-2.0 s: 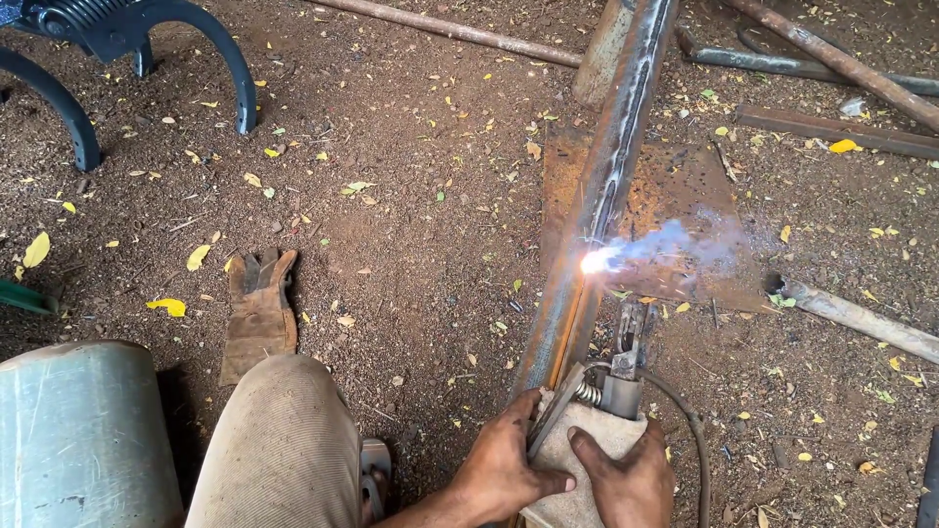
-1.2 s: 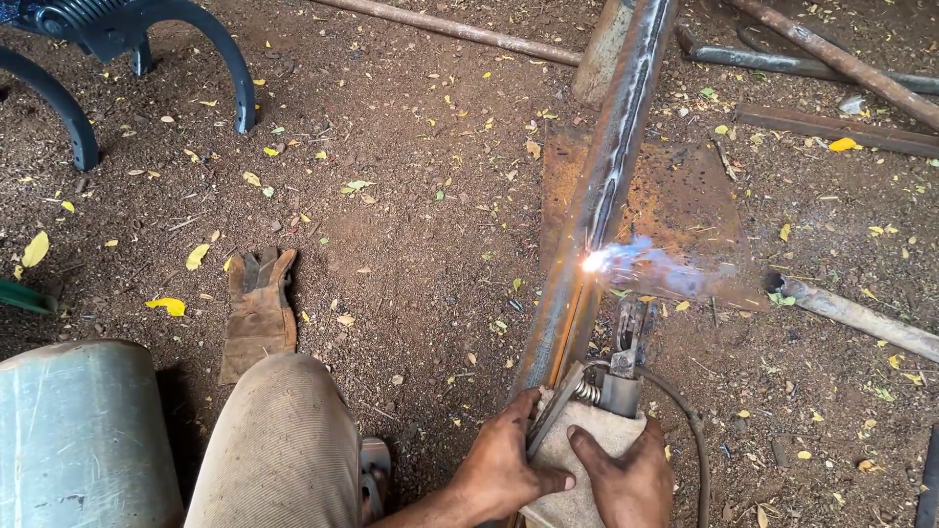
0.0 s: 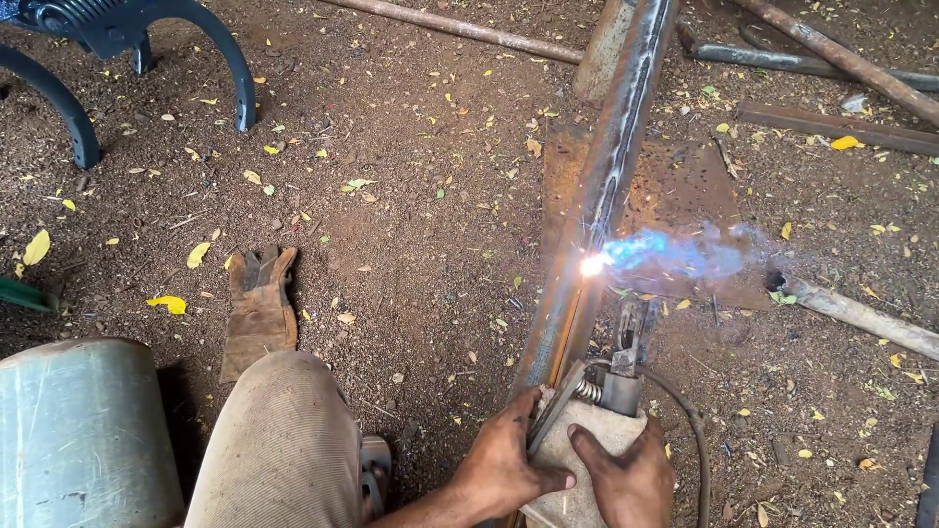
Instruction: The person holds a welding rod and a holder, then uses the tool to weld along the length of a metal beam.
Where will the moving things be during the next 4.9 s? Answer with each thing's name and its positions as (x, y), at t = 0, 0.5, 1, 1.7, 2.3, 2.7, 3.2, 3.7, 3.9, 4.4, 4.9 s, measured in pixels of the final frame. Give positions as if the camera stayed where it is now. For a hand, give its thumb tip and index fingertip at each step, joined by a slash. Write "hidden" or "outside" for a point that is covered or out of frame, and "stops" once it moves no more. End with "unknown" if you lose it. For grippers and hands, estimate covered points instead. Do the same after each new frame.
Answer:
cloth-wrapped welding electrode holder with rod: (605, 412) (604, 410) (604, 413) (610, 414) (624, 414) stops
right hand: (575, 434)/(620, 419) (574, 432)/(619, 420) (575, 433)/(619, 420) (582, 436)/(617, 422) (597, 438)/(624, 415) stops

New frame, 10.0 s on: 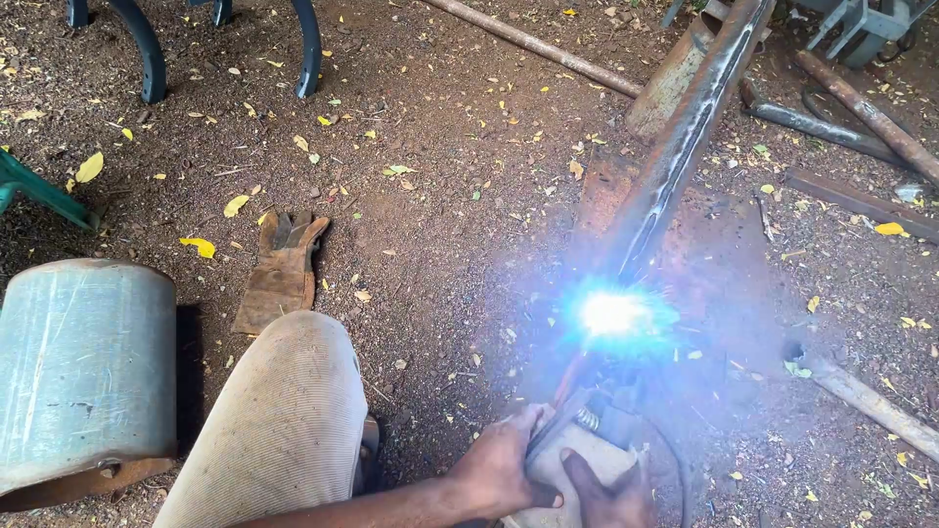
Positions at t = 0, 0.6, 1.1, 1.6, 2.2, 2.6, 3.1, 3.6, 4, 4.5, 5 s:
left hand: (563, 503)/(539, 402) (563, 504)/(530, 403) (563, 504)/(536, 405) (564, 503)/(533, 408) (560, 502)/(531, 403) (563, 503)/(544, 415) (563, 502)/(547, 420) (563, 503)/(537, 406) stops

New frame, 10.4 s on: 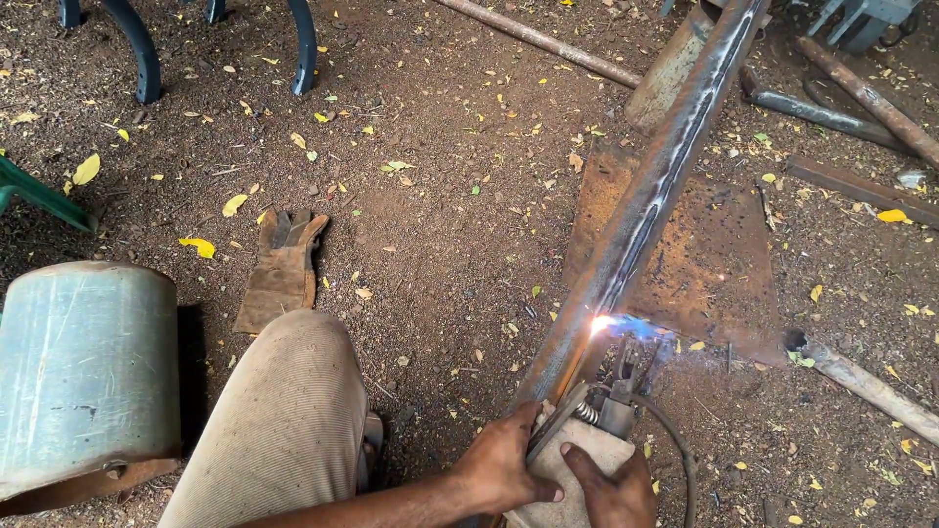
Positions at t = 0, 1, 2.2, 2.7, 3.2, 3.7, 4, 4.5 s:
left hand: (561, 497)/(543, 411) (561, 498)/(537, 413) (564, 498)/(543, 415) (563, 497)/(545, 417) (560, 500)/(535, 432) (563, 499)/(538, 409) (562, 499)/(539, 413) (564, 498)/(544, 421)

